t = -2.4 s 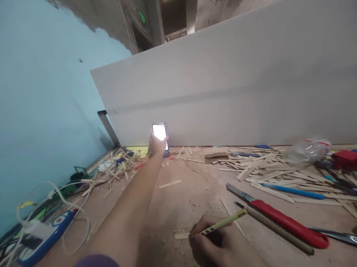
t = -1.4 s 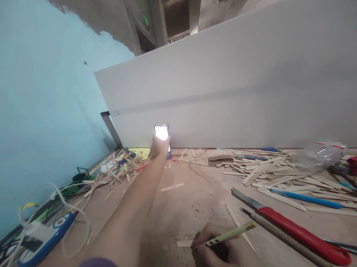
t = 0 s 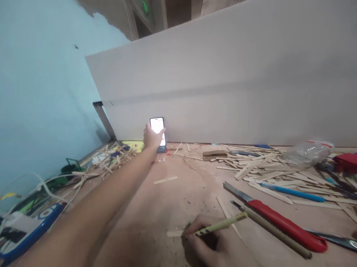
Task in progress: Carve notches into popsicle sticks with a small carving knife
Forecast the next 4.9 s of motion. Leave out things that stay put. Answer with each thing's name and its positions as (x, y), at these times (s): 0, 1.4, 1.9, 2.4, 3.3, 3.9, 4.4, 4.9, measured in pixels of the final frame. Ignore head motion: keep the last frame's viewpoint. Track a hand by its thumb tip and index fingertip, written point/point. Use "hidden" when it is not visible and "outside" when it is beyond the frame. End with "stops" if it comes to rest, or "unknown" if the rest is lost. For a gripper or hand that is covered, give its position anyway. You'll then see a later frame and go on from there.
yellow pencil with purple dots: hidden hidden (183, 198) (196, 199) stops
olive-handled carving knife: (270, 228) hidden hidden hidden (306, 240) (284, 244) (263, 247) (270, 249)
popsicle stick: (181, 234) (181, 234) (181, 234) (181, 234) (194, 255) (182, 246) (182, 241) (182, 237)

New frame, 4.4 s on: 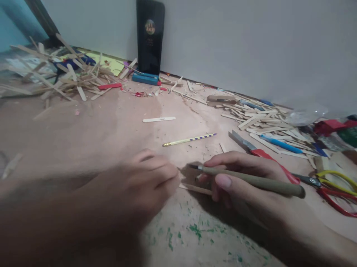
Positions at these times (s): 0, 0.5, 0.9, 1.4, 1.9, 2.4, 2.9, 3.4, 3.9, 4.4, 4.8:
olive-handled carving knife: (248, 179) (244, 177) (246, 176) (238, 177) (237, 177) (236, 183) (235, 185) (233, 186) (232, 184) (244, 180) (241, 183)
right hand: (210, 170)/(203, 167) (207, 177)/(204, 173) (197, 186)/(199, 173) (193, 182)/(189, 177) (187, 192)/(187, 173) (195, 180)/(194, 182) (193, 182)/(196, 186) (194, 183)/(201, 191) (200, 179)/(204, 192) (199, 174)/(197, 178) (196, 178)/(195, 184)

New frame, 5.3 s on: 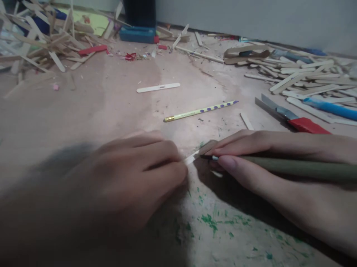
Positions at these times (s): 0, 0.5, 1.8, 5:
olive-handled carving knife: (283, 167) (287, 161) (281, 177) hidden
popsicle stick: (194, 156) hidden (196, 166) (203, 178)
right hand: (213, 155)/(207, 163) (206, 153)/(200, 159) (206, 165)/(212, 180) unknown

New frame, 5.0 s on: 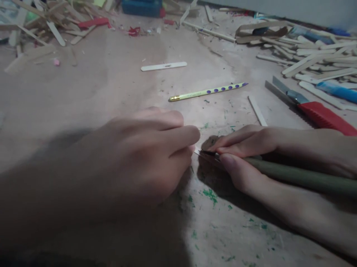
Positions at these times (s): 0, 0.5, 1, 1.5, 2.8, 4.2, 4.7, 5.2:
olive-handled carving knife: hidden (300, 179) (314, 145) (303, 132) (304, 153) (293, 139) (304, 130) (291, 138)
popsicle stick: (204, 155) (201, 156) (203, 155) (199, 153) (197, 155) (199, 155) (198, 155) (197, 158)
left hand: (183, 163)/(164, 175) (179, 156)/(169, 171) (168, 174)/(181, 156) (207, 177)/(202, 128) (205, 168)/(202, 128) (208, 172)/(206, 125) (205, 172)/(204, 126) (203, 172)/(206, 126)

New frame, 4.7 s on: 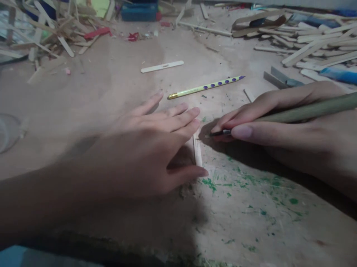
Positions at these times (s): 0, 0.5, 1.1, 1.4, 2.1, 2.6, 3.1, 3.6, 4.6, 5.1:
olive-handled carving knife: (290, 116) (282, 125) (272, 127) (277, 130) (293, 119) (274, 110) (283, 107) (278, 122) (268, 124) (267, 133)
popsicle stick: (197, 148) (196, 150) (196, 150) (197, 149) (195, 150) (190, 148) (202, 137) (205, 142) stops
left hand: (204, 163)/(203, 121) (201, 163)/(204, 121) (206, 163)/(203, 123) (203, 160)/(200, 122) (203, 165)/(197, 123) (168, 122)/(182, 138) (175, 124)/(175, 145) (182, 125)/(179, 145) (181, 134)/(179, 152) (180, 143)/(173, 158)
right hand: (213, 130)/(217, 133) (202, 153)/(200, 137) (203, 141)/(205, 141) (206, 140)/(209, 143) (207, 135)/(209, 137) (207, 122)/(204, 115) (207, 123)/(198, 105) (211, 134)/(211, 137) (211, 134)/(208, 135) (208, 138)/(217, 153)

